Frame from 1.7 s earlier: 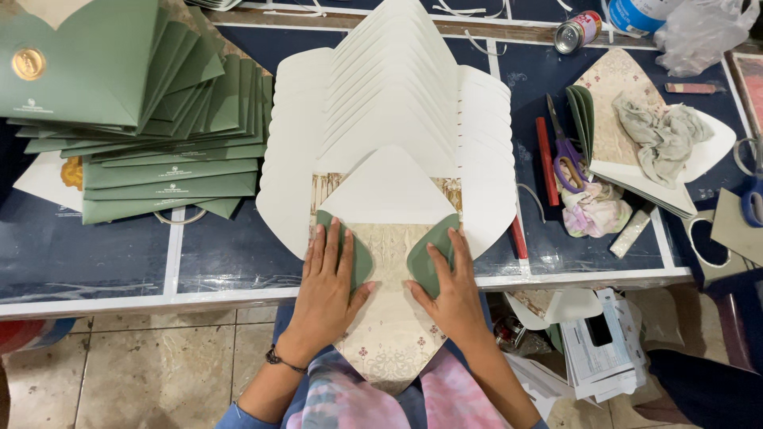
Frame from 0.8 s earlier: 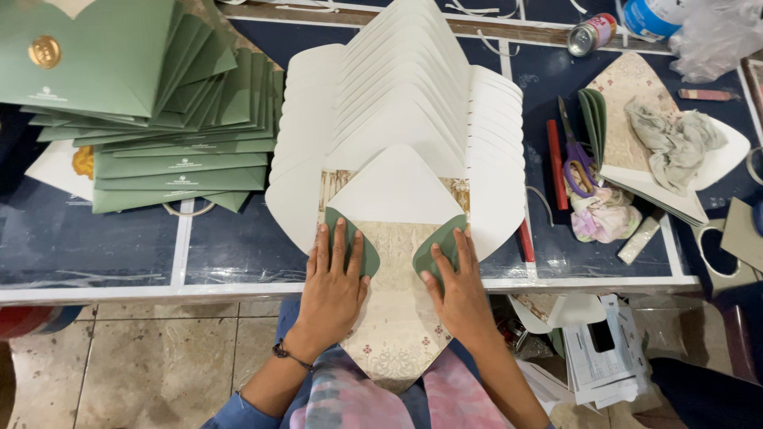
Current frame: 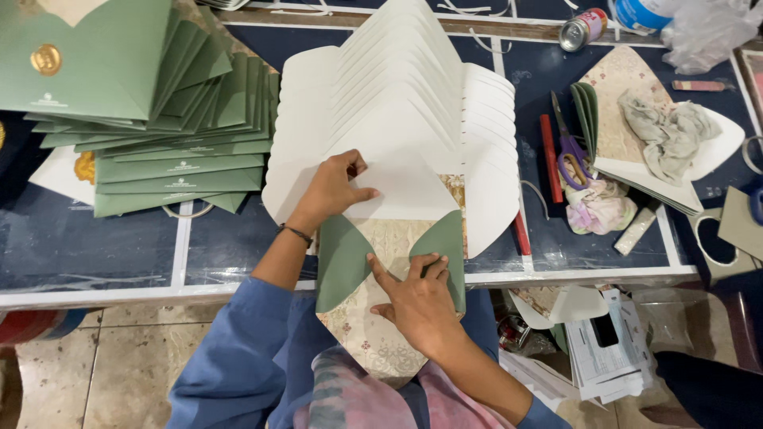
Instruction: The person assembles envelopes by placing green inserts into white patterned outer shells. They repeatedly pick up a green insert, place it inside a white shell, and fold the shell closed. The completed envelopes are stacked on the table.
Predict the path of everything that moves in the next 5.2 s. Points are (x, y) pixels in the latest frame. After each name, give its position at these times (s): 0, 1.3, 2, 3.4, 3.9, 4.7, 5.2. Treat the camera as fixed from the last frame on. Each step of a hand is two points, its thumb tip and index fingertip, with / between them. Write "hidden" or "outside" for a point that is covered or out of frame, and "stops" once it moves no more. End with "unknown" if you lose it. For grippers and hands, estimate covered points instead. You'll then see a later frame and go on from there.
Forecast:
green envelope with floral lining: (390, 267) (395, 264) (103, 54) (72, 39) stops
green envelope with floral lining: hidden (375, 214) (375, 214) (392, 251) (392, 250) (392, 257) (390, 258)
left hand: (377, 193)/(354, 176) (378, 259)/(369, 206) (123, 87)/(5, 86) (339, 211)/(319, 195) (329, 217)/(325, 203) (381, 271)/(356, 223) (363, 265)/(358, 225)
right hand: (373, 305)/(372, 254) (420, 251)/(443, 211) (502, 237)/(514, 229) (454, 209)/(460, 196) (454, 211)/(459, 204) (405, 269)/(427, 235) (421, 259)/(425, 235)

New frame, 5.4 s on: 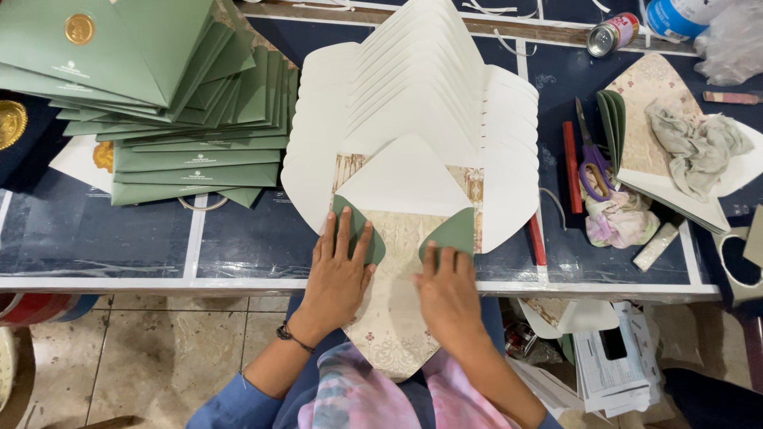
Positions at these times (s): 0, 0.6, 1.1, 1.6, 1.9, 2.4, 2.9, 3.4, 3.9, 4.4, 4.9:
green envelope with floral lining: (403, 262) (401, 258) (401, 257) (402, 254) (379, 182) (102, 22) (96, 13) stops
green envelope with floral lining: hidden (412, 179) (412, 179) (412, 179) (412, 179) (404, 204) (406, 241) (405, 246) (404, 247) stops
left hand: (373, 264)/(370, 226) (409, 227)/(411, 196) (406, 258)/(424, 229) (387, 248)/(383, 201) (311, 169)/(299, 153) (86, 64)/(21, 76) (359, 206)/(341, 179) (355, 204)/(338, 186) (344, 210)/(339, 194) (326, 238)/(321, 207) (380, 255)/(374, 217)
right hand: (413, 276)/(425, 249) (377, 296)/(383, 246) (413, 244)/(411, 228) (422, 247)/(444, 205) (515, 239)/(530, 217) (507, 226)/(510, 249) (512, 244)/(516, 254) (467, 209)/(478, 196) (470, 209)/(475, 204) (499, 246)/(508, 229) (426, 258)/(446, 233)

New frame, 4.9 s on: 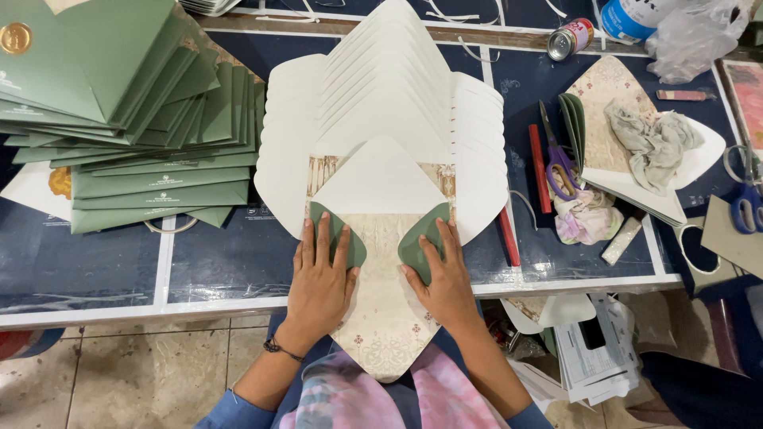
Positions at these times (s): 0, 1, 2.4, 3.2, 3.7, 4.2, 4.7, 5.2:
green envelope with floral lining: (381, 262) (381, 259) (375, 242) (27, 33) stops
green envelope with floral lining: hidden (384, 170) (384, 170) (381, 219) (383, 251) (383, 252) (384, 253) (385, 262)
left hand: (356, 266)/(348, 229) (377, 227)/(384, 197) (346, 209)/(338, 192) (269, 143)/(264, 120) (333, 213)/(313, 189) (321, 217)/(308, 194) (305, 225)/(307, 198) (362, 273)/(339, 220)
right hand: (403, 266)/(420, 240) (357, 301)/(359, 249) (477, 236)/(479, 219) (477, 237)/(469, 252) (465, 233)/(466, 228) (444, 212)/(453, 199) (449, 221)/(459, 199) (429, 255)/(440, 233)

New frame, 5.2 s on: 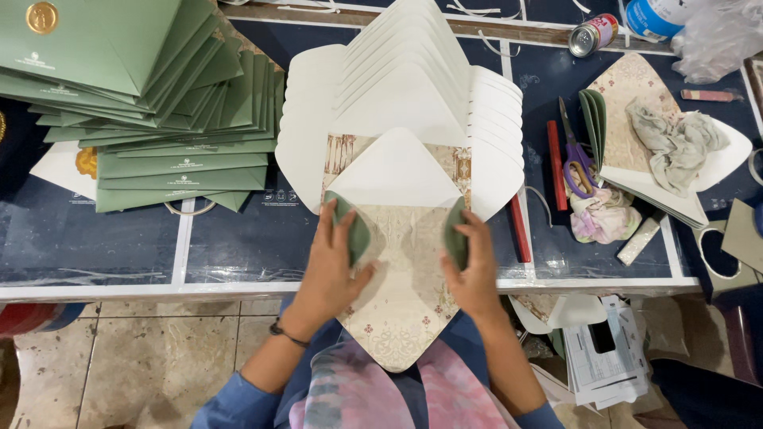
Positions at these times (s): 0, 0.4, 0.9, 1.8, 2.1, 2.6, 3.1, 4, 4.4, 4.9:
green envelope with floral lining: (398, 254) (395, 257) (395, 257) (396, 251) (395, 247) (394, 243) (380, 200) (48, 15) stops
green envelope with floral lining: hidden hidden hidden hidden (400, 165) (400, 165) (399, 186) (398, 223) (399, 240) (398, 240)
left hand: (374, 264)/(354, 210) (368, 258)/(358, 219) (370, 259)/(359, 220) (391, 172)/(378, 158) (411, 247)/(420, 221) (387, 239)/(381, 192) (334, 182)/(327, 163) (343, 184)/(338, 149) (349, 194)/(331, 176) (345, 197)/(325, 181)
right hand: (442, 249)/(453, 227) (414, 257)/(433, 235) (399, 264)/(418, 232) (373, 284)/(376, 235) (378, 292)/(382, 254) (397, 236)/(422, 200) (492, 233)/(496, 230) (492, 250)/(485, 267) (488, 230)/(491, 225) (462, 204)/(468, 191)

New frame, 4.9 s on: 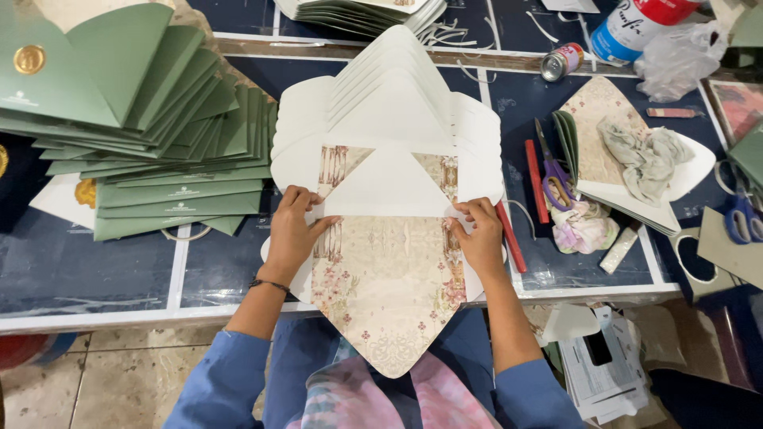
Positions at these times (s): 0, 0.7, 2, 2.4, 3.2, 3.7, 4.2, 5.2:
green envelope with floral lining: (390, 259) (390, 261) (390, 266) (388, 263) (388, 260) (390, 261) (44, 51) (37, 64)
green envelope with floral lining: hidden hidden hidden hidden (386, 185) (386, 185) (386, 185) (388, 254)
left hand: (338, 219)/(318, 204) (312, 234)/(308, 204) (364, 272)/(352, 233) (370, 207)/(350, 167) (395, 258)/(404, 226) (374, 256)/(368, 205) (23, 60)/outside (346, 215)/(321, 189)
right hand: (450, 222)/(455, 209) (468, 234)/(476, 208) (401, 275)/(414, 254) (368, 297)/(372, 248) (384, 246)/(399, 206) (419, 239)/(436, 209) (480, 226)/(490, 225) (476, 245)/(474, 242)

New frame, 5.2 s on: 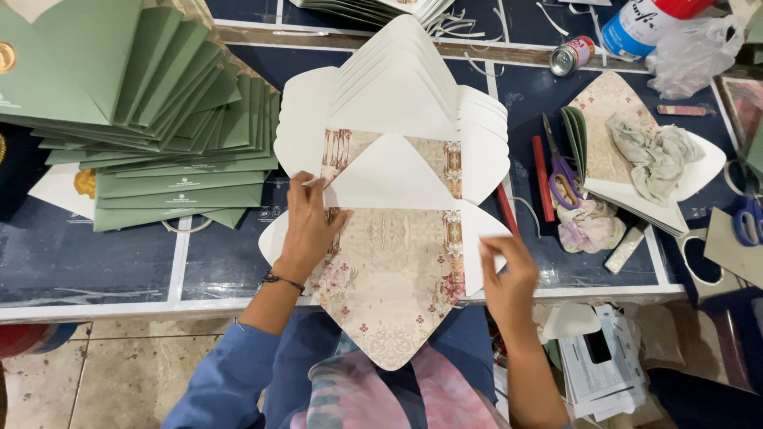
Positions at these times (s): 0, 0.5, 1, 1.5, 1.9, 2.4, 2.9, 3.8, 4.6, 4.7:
left hand: (349, 209)/(324, 182) (336, 209)/(319, 195) (329, 217)/(320, 196) (323, 221)/(322, 199) (292, 245)/(281, 217) (366, 264)/(350, 224) (358, 265)/(350, 225) (417, 244)/(419, 214) (373, 247)/(363, 201) (377, 252)/(366, 201)
right hand: (481, 242)/(479, 240) (452, 214)/(455, 201) (452, 213)/(453, 205) (455, 217)/(454, 205) (482, 243)/(508, 218) (407, 262)/(428, 230) (410, 259)/(428, 232) (370, 290)/(375, 246) (406, 244)/(431, 203) (411, 241)/(432, 203)

